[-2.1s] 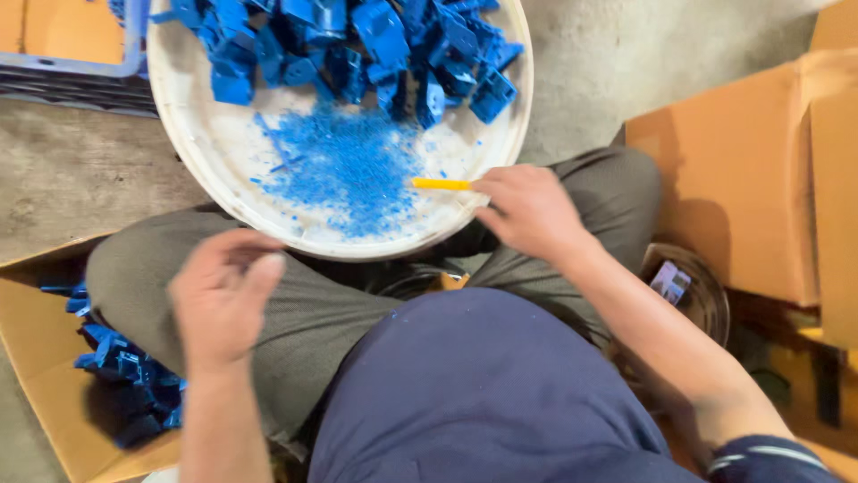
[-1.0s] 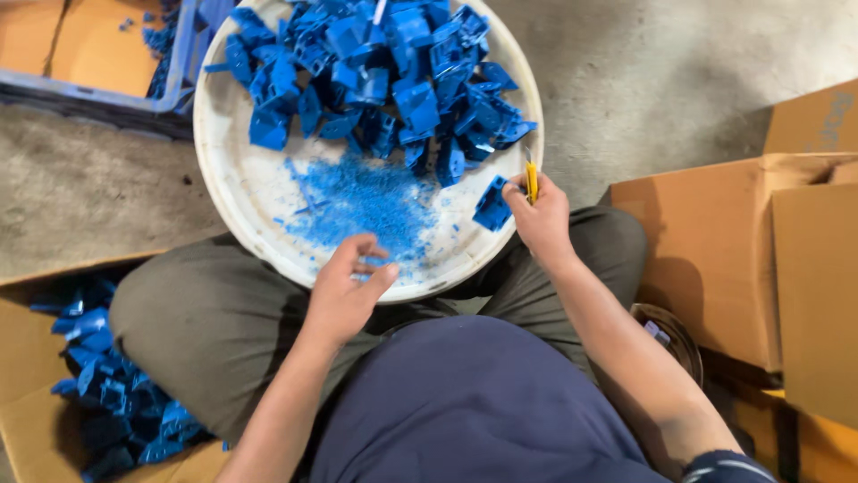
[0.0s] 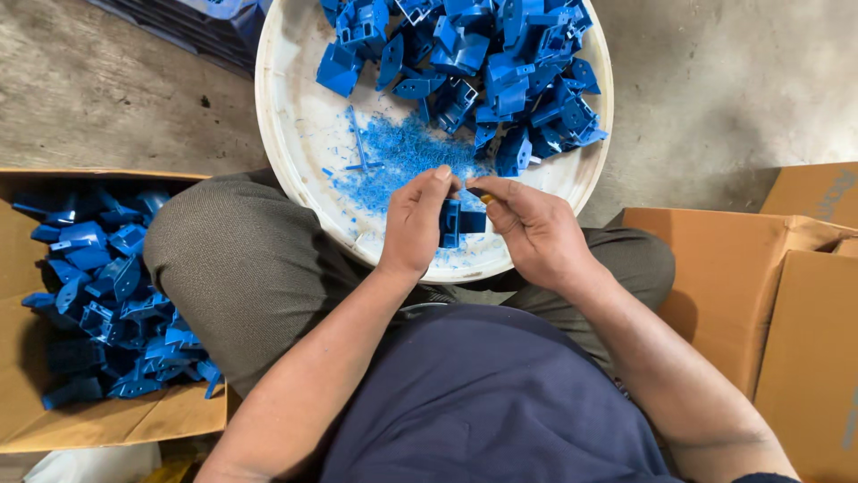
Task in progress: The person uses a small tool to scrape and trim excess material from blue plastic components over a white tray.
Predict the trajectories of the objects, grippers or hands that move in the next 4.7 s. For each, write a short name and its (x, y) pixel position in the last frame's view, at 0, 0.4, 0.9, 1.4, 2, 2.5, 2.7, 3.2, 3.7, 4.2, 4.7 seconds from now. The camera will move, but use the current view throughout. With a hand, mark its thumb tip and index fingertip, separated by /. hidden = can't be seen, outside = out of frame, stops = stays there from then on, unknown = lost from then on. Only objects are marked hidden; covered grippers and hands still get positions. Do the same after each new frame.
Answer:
yellow utility knife: (488, 200) (486, 206) (487, 215) (479, 231) (486, 222) (483, 204) (484, 205) (486, 201) (485, 212) stops
left hand: (447, 176)/(460, 193) (453, 165)/(454, 187) (458, 173)/(455, 184) (456, 174)/(447, 184) (439, 172)/(441, 173) (436, 170)/(448, 190) (435, 170)/(451, 190) (440, 171)/(455, 192) (447, 176)/(456, 197) stops
right hand: (491, 208)/(479, 184) (445, 263)/(472, 197) (446, 265)/(480, 211) (442, 262)/(479, 235) (461, 233)/(475, 226) (448, 235)/(483, 209) (448, 233)/(488, 215) (450, 234)/(491, 215) (448, 236)/(487, 219) (449, 236)/(494, 223) (449, 236)/(488, 217)

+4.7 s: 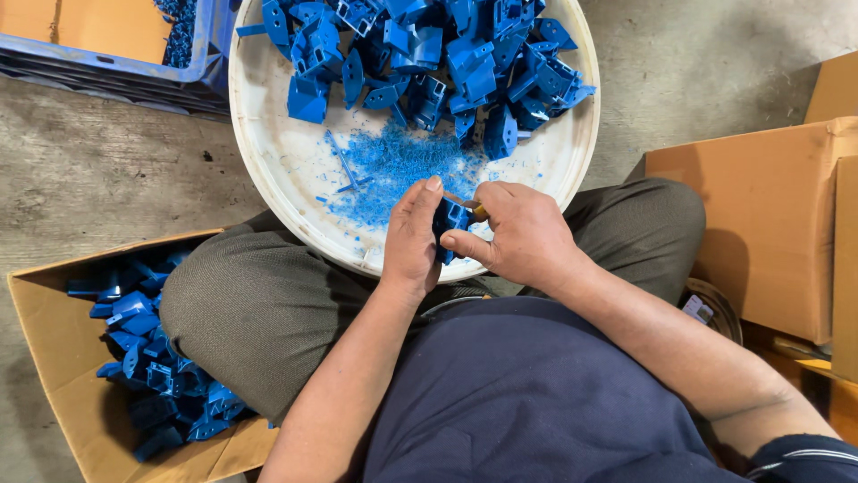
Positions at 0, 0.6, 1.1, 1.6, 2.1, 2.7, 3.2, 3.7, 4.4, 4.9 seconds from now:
yellow utility knife: (477, 209) (478, 212) (475, 214) (468, 231) (472, 204) (467, 219) (473, 207) (472, 213) (469, 204) (466, 209)
blue plastic component: (450, 225) (451, 226) (451, 226) (448, 213) (447, 209) (445, 204) (441, 195) (437, 192) (443, 222) (444, 224)
left hand: (432, 183)/(447, 200) (432, 184)/(445, 203) (434, 183)/(443, 206) (423, 176)/(429, 207) (420, 180)/(430, 206) (418, 176)/(423, 206) (431, 202)/(425, 195) (430, 208)/(423, 197) (429, 180)/(435, 199) (435, 180)/(438, 201)
right hand: (443, 242)/(481, 213) (441, 242)/(481, 214) (441, 242)/(477, 213) (446, 241)/(482, 244) (440, 233)/(479, 204) (442, 234)/(482, 230) (442, 231)/(473, 214) (439, 232)/(482, 226) (442, 270)/(468, 206) (438, 275)/(472, 213)

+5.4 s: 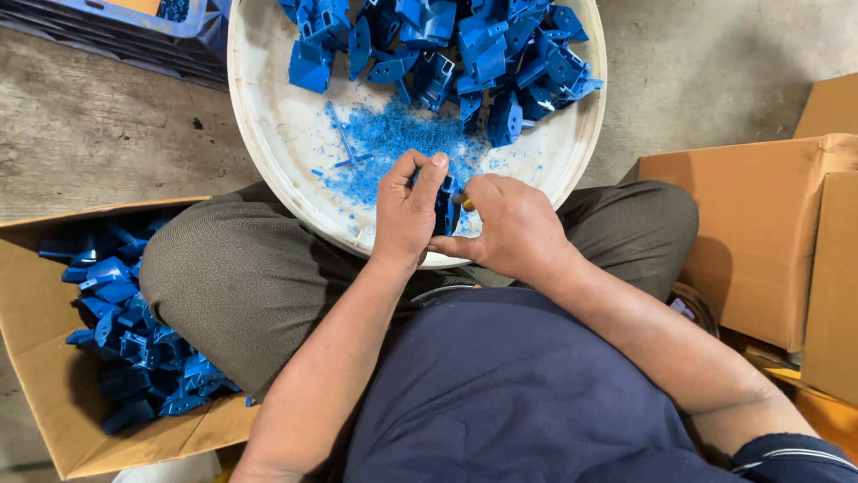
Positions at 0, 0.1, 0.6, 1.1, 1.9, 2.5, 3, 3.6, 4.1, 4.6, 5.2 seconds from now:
yellow utility knife: (468, 204) (471, 198) (466, 211) (466, 209) (466, 222) (469, 198) (465, 216) (470, 208) (474, 201) (470, 194) (471, 194)
blue plastic component: (445, 208) (446, 208) (446, 202) (442, 200) (435, 197) (431, 184) (427, 181) (440, 204) (433, 191) stops
left hand: (441, 160)/(439, 184) (442, 160)/(439, 185) (440, 156)/(437, 183) (436, 156)/(434, 183) (417, 153)/(421, 178) (396, 162)/(400, 155) (392, 153)/(403, 154) (429, 155)/(426, 179) (406, 140)/(409, 171) (424, 150)/(414, 166) (426, 150)/(415, 170)
right hand: (432, 249)/(471, 206) (433, 251)/(472, 198) (436, 245)/(472, 214) (433, 243)/(475, 213) (438, 238)/(479, 236) (437, 215)/(471, 211) (440, 227)/(477, 227) (456, 176)/(470, 175) (447, 235)/(463, 197) (436, 224)/(470, 200) (438, 225)/(473, 201)

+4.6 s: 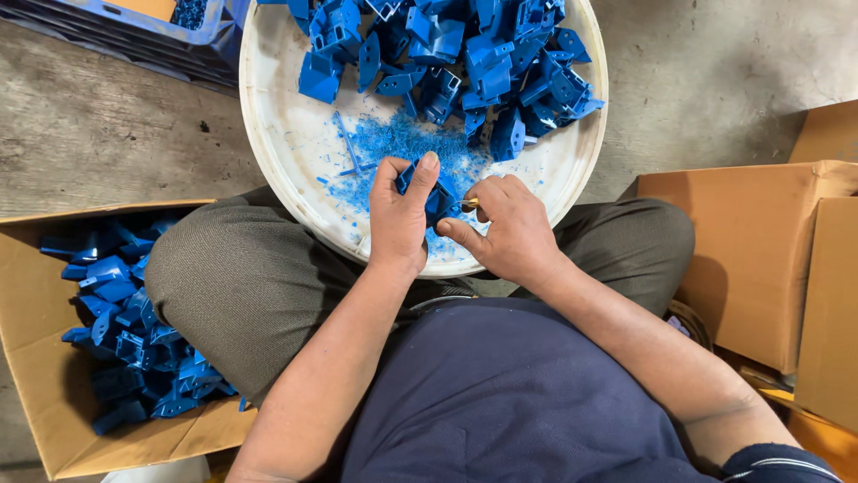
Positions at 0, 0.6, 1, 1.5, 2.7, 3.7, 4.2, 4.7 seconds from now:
yellow utility knife: (472, 204) (473, 204) (473, 204) (473, 203) (470, 208) (480, 200) (498, 205) (495, 215)
left hand: (429, 160)/(418, 175) (430, 160)/(418, 178) (430, 160)/(418, 179) (431, 159)/(419, 178) (435, 158)/(420, 180) (427, 159)/(415, 181) (451, 172)/(425, 183) (441, 173)/(426, 179)
right hand: (438, 232)/(471, 210) (439, 233)/(475, 211) (440, 231)/(475, 211) (441, 232)/(475, 210) (442, 231)/(473, 216) (442, 239)/(470, 203) (440, 253)/(470, 224) (435, 255)/(470, 230)

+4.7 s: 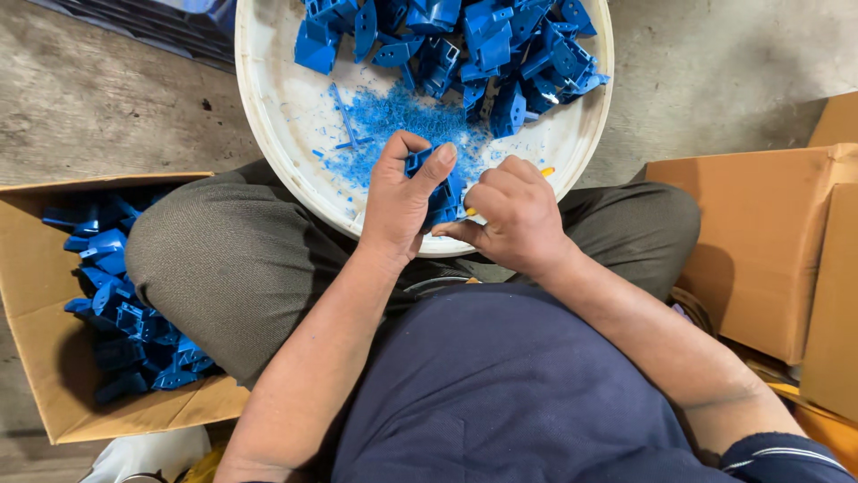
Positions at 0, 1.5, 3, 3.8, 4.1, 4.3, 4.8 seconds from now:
yellow utility knife: (503, 196) (484, 170) (474, 189) (468, 204) stops
left hand: (448, 151)/(432, 158) (452, 151)/(453, 149) (461, 140)/(451, 151) (457, 139)/(446, 151) (458, 140)/(447, 152) (458, 141)/(447, 155) (448, 138)/(438, 150)
right hand: (440, 237)/(477, 211) (470, 183)/(472, 168) (439, 236)/(470, 191) (434, 231)/(475, 210) (435, 233)/(474, 201) (435, 232)/(476, 208) (435, 229)/(480, 210)

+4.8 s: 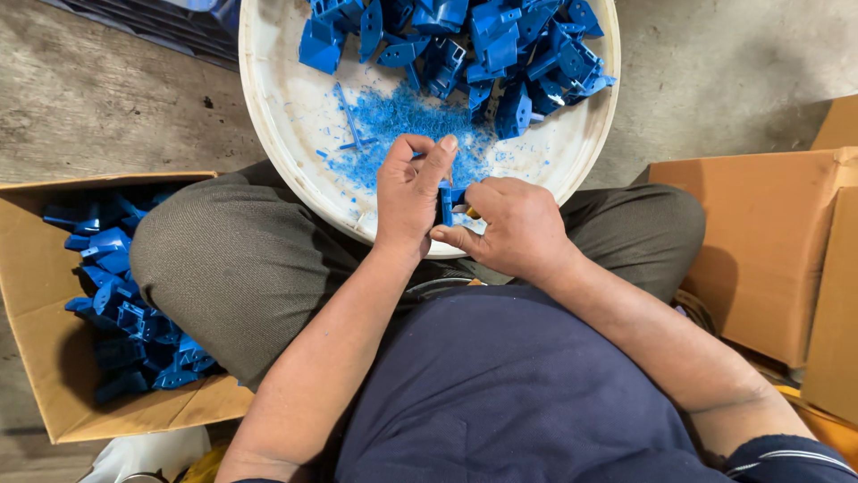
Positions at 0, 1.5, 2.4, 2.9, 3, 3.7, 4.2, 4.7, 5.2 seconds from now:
yellow utility knife: (471, 212) (479, 188) (486, 183) (485, 196) (485, 196) (470, 198) (472, 201) (479, 197) (510, 163)
blue plastic component: (448, 204) (453, 196) (457, 164) (454, 163) (453, 162) (446, 194) (451, 193) (456, 191) (448, 176)
left hand: (449, 146)/(439, 158) (441, 149)/(448, 176) (452, 173)/(445, 172) (455, 179)/(449, 176) (456, 177)/(447, 177) (441, 136)/(434, 168) (450, 138)/(439, 172) (456, 140)/(441, 173) (457, 144)/(448, 152)
right hand: (435, 237)/(481, 219) (441, 234)/(484, 191) (450, 203)/(487, 195) (454, 203)/(498, 205) (456, 202)/(495, 206) (466, 201)/(463, 189) (466, 205)/(467, 195) (469, 208)/(470, 189) (509, 174)/(498, 153)

